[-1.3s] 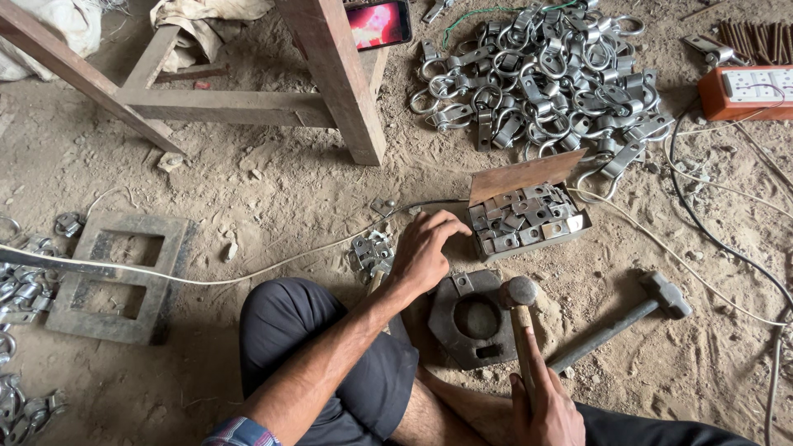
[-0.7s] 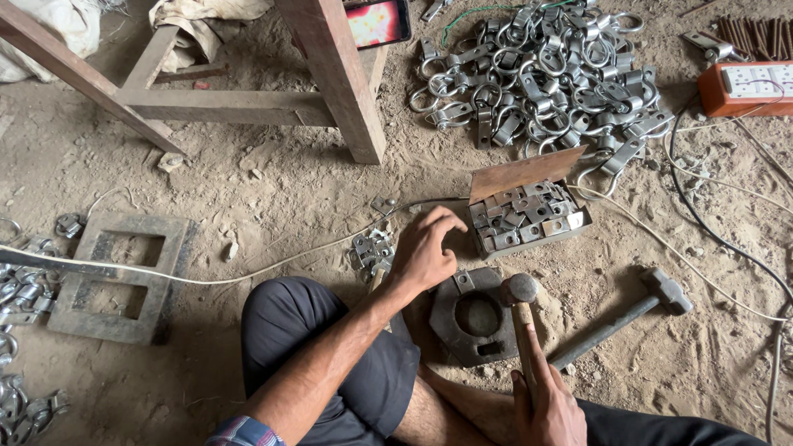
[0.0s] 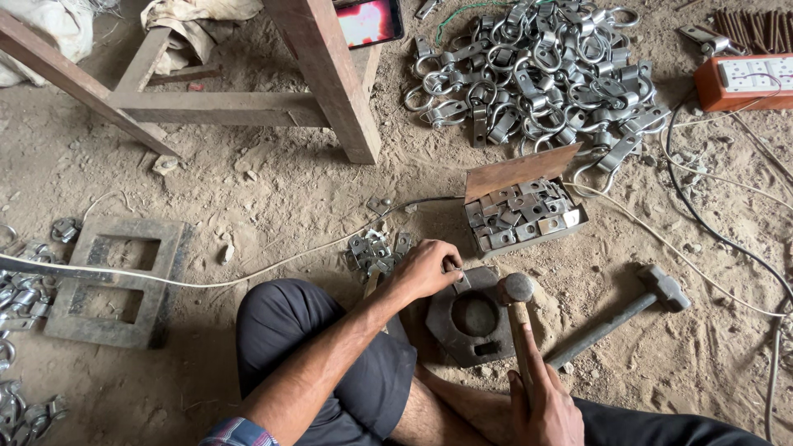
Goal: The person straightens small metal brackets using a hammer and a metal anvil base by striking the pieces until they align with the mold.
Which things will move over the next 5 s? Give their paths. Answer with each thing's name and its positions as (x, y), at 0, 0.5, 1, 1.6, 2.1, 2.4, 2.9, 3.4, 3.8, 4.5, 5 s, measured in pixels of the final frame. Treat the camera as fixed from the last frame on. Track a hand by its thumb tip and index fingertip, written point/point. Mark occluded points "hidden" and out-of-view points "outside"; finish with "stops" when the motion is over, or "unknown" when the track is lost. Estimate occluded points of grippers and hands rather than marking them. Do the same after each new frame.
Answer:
wooden-handled hammer: (520, 330) (521, 329) (520, 330) (521, 330) (521, 330) (522, 326) (526, 303) (482, 295) (499, 303) (527, 324) (525, 329)
left hand: (458, 276)/(456, 267) (459, 276)/(456, 269) (459, 277)/(455, 270) (460, 279)/(457, 270) (465, 293)/(463, 267) (468, 292)/(466, 265) (435, 225)/(441, 221) (444, 240)/(450, 232) (452, 274)/(465, 263) (497, 198)/(496, 191) (515, 186)/(512, 187)
right hand: (513, 376)/(530, 322) (512, 375)/(530, 325) (511, 376)/(529, 322) (512, 376)/(530, 323) (512, 376)/(530, 323) (512, 373)/(530, 322) (515, 348)/(535, 304) (482, 340)/(484, 284) (498, 351)/(507, 298) (527, 373)/(531, 315) (530, 378)/(531, 317)

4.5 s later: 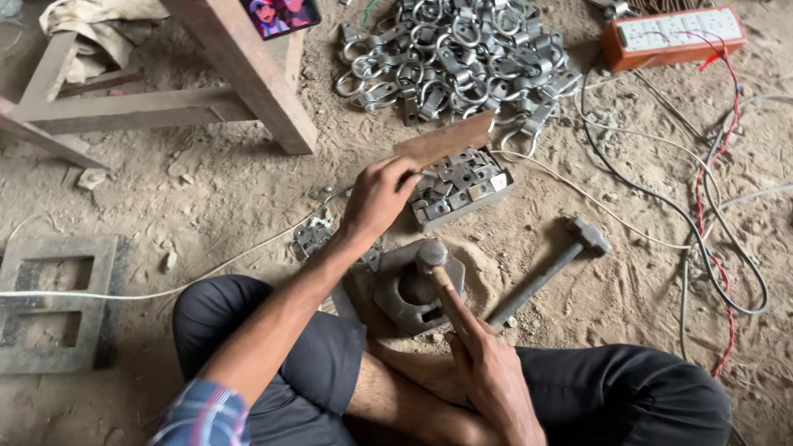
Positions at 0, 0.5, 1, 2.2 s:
left hand: (416, 178)/(415, 172) (437, 165)/(435, 166) (373, 204)/(382, 205) (395, 256)/(392, 249)

